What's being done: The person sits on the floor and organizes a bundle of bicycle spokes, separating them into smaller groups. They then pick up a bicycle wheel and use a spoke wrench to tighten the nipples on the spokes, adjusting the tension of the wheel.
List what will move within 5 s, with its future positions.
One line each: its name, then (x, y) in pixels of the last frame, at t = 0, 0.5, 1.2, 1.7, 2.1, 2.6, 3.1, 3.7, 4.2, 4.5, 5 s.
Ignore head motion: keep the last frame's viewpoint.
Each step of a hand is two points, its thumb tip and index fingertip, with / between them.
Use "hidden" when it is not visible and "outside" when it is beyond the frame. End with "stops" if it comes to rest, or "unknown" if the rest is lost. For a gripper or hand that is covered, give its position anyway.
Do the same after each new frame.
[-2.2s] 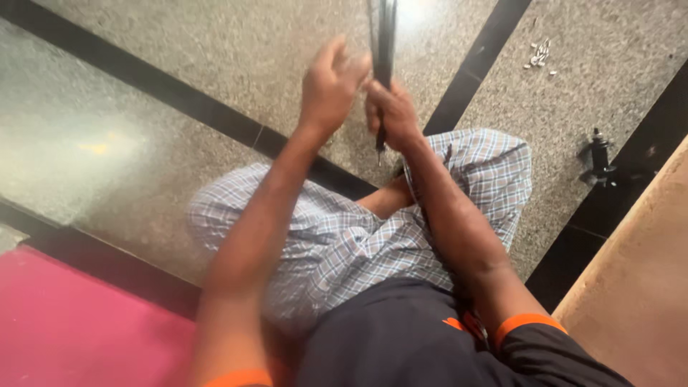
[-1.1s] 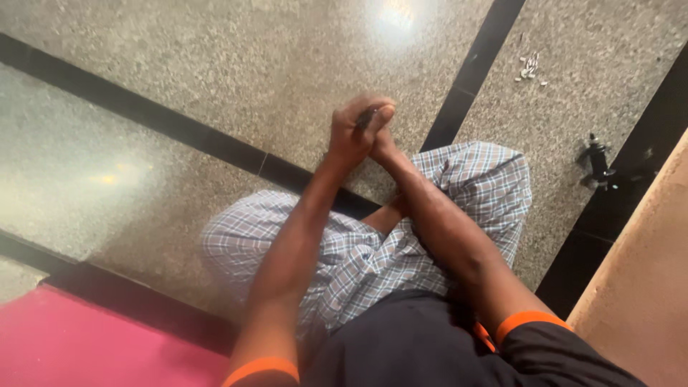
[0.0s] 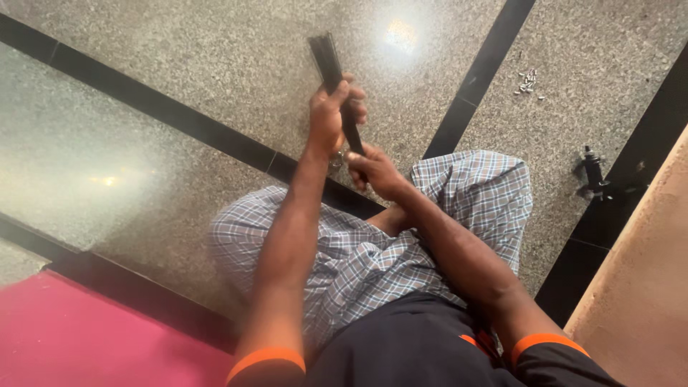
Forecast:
bundle of black bicycle spokes: (343, 102) (357, 123) (368, 133) (369, 133) (375, 135) (377, 137) (379, 135) (384, 128) (390, 124) (394, 125) (400, 121)
left hand: (345, 83)/(353, 77) (366, 103)/(375, 108) (381, 123)/(390, 123) (378, 124)/(386, 128) (378, 117)/(394, 131) (384, 126)/(393, 135) (383, 127)/(392, 134) (384, 130)/(393, 136) (386, 133)/(395, 139) stops
right hand: (350, 152)/(349, 159) (372, 139)/(365, 126) (396, 86)/(390, 87) (386, 97)/(388, 76) (395, 85)/(394, 66) (394, 95)/(398, 68) (402, 95)/(400, 94) (408, 83)/(402, 86) (420, 74)/(411, 79) (430, 63)/(422, 70) (444, 62)/(427, 68)

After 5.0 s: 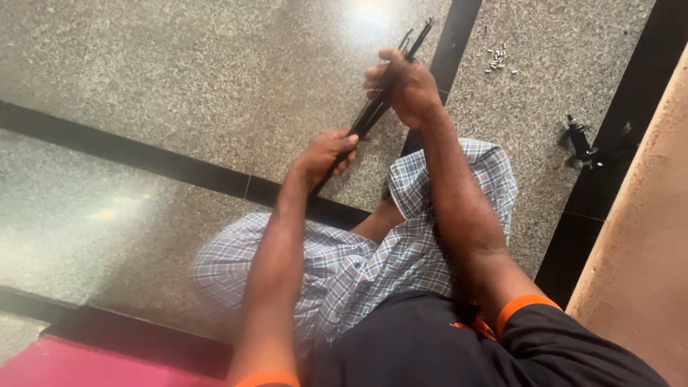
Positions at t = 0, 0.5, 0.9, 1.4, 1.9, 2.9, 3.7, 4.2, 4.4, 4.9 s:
bundle of black bicycle spokes: (365, 120) (343, 146) (319, 132) (313, 121) (311, 124) (313, 123) (311, 125) (302, 121) (300, 122) (300, 129)
small bunch of black bicycle spokes: hidden (456, 43) (461, 37) (418, 55) (382, 86) (381, 92) (378, 94) (389, 88) (404, 83) (411, 84)
left hand: (356, 137)/(365, 140) (348, 141)/(356, 148) (326, 111)/(329, 121) (311, 100)/(321, 101) (332, 112)/(322, 102) (328, 110)/(326, 106) (324, 112)/(321, 111) (312, 112)/(308, 108) (306, 110)/(303, 107) (318, 110)/(311, 112)
right hand: (399, 53)/(384, 62) outside outside (465, 29)/(450, 26) (418, 70)/(404, 66) (421, 74)/(407, 71) (420, 74)/(407, 72) (428, 61)/(414, 62) (454, 53)/(437, 53) (458, 62)/(442, 60)

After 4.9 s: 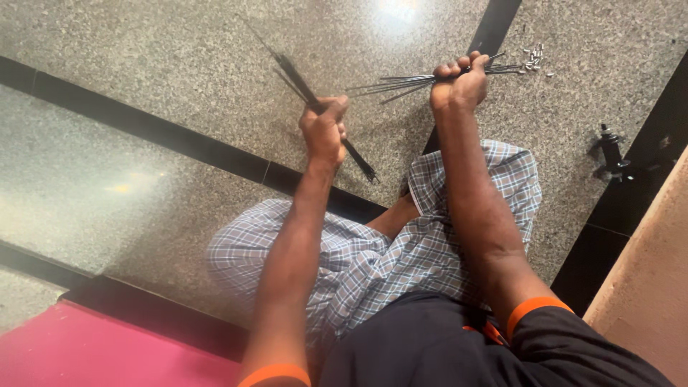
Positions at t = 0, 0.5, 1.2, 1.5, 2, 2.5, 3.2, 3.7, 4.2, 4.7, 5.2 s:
bundle of black bicycle spokes: (325, 116) (331, 110) (344, 114) (312, 106) (315, 104) (323, 110) (337, 112) (334, 113) (349, 125) (358, 126) (358, 130)
small bunch of black bicycle spokes: (439, 78) (439, 75) (428, 81) (551, 57) (382, 94) (401, 55) hidden hidden hidden hidden hidden
left hand: (344, 98)/(337, 100) (337, 89)/(339, 102) (360, 102)/(361, 106) (321, 85)/(325, 90) (326, 91)/(329, 95) (319, 85)/(332, 83) (344, 93)/(356, 109) (342, 99)/(348, 95) (363, 112)/(371, 118) (369, 117)/(380, 121) (367, 114)/(381, 120)
right hand: (490, 58)/(473, 55) (494, 49)/(478, 47) (471, 52)/(453, 55) (648, 45)/(627, 23) (360, 82)/(362, 87) (387, 56)/(391, 65) (335, 146)/(319, 156) (336, 155)/(324, 162) (382, 71)/(386, 39) (376, 82)/(380, 75) (400, 51)/(398, 53)

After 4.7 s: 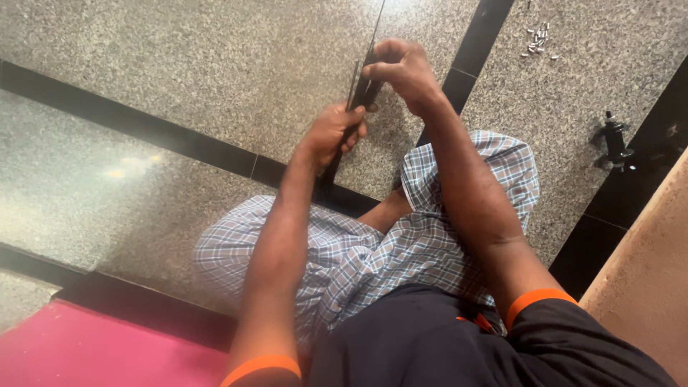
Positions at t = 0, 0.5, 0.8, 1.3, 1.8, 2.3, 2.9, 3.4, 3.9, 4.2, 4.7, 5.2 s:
right hand: (368, 72)/(372, 65) (393, 39)/(391, 41) (378, 65)/(377, 66) (389, 58)/(386, 56) (384, 54)/(379, 55) (391, 58)/(392, 61) (382, 58)/(377, 60) (395, 32)/(389, 38) (397, 33)/(394, 46) (386, 49)/(384, 57) (387, 53)/(387, 59) (397, 42)/(390, 41)

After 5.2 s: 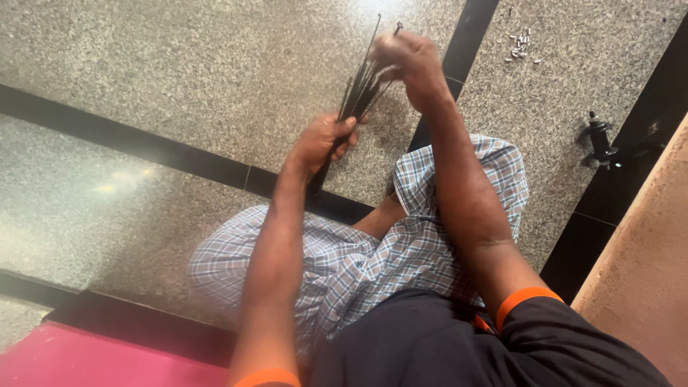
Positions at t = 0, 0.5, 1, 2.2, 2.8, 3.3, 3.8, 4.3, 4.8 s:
bundle of black bicycle spokes: (344, 124) (344, 126) (343, 131) (341, 125) (335, 116) (324, 117) (328, 124) (319, 110) (352, 91)
small bunch of black bicycle spokes: hidden hidden (481, 41) (491, 39) (374, 55) (527, 48) (418, 55) hidden hidden
left hand: (355, 119)/(365, 123) (356, 121)/(367, 125) (355, 126)/(367, 129) (351, 121)/(362, 125) (346, 109)/(348, 118) (346, 106)/(343, 109) (332, 104)/(355, 107) (326, 89)/(338, 93) (365, 90)/(366, 85)
right hand: (386, 48)/(379, 47) (392, 33)/(381, 44) outside/(526, 8) (536, 8)/(514, 5) (364, 49)/(365, 53) (558, 16)/(541, 10) (408, 46)/(400, 39) (326, 167)/(309, 171) (339, 122)/(339, 115)

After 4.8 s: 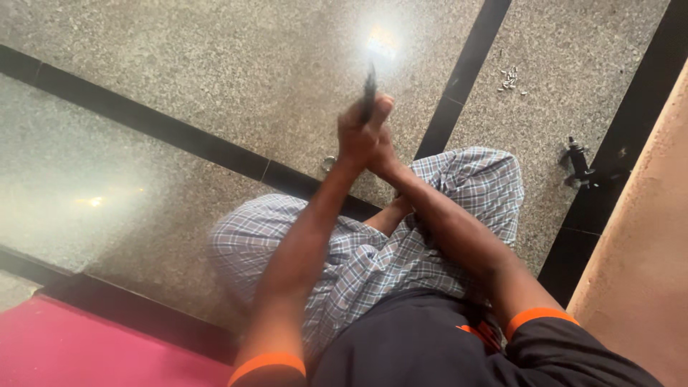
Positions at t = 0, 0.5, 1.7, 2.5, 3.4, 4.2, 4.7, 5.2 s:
bundle of black bicycle spokes: (369, 102) (381, 127) (365, 116) (376, 122) (363, 117) (345, 115) (372, 135) (372, 135)
left hand: (386, 99)/(387, 96) (412, 119)/(404, 118) (392, 111)/(386, 113) (407, 122)/(396, 110) (379, 109)/(384, 113) (357, 95)/(364, 97) (384, 115)/(397, 128) (384, 119)/(398, 132)
right hand: (351, 132)/(351, 126) (386, 119)/(373, 118) (351, 130)/(345, 124) (410, 121)/(394, 111) (352, 132)/(350, 126) (344, 167)/(345, 160) (397, 90)/(395, 73) (403, 89)/(399, 86)

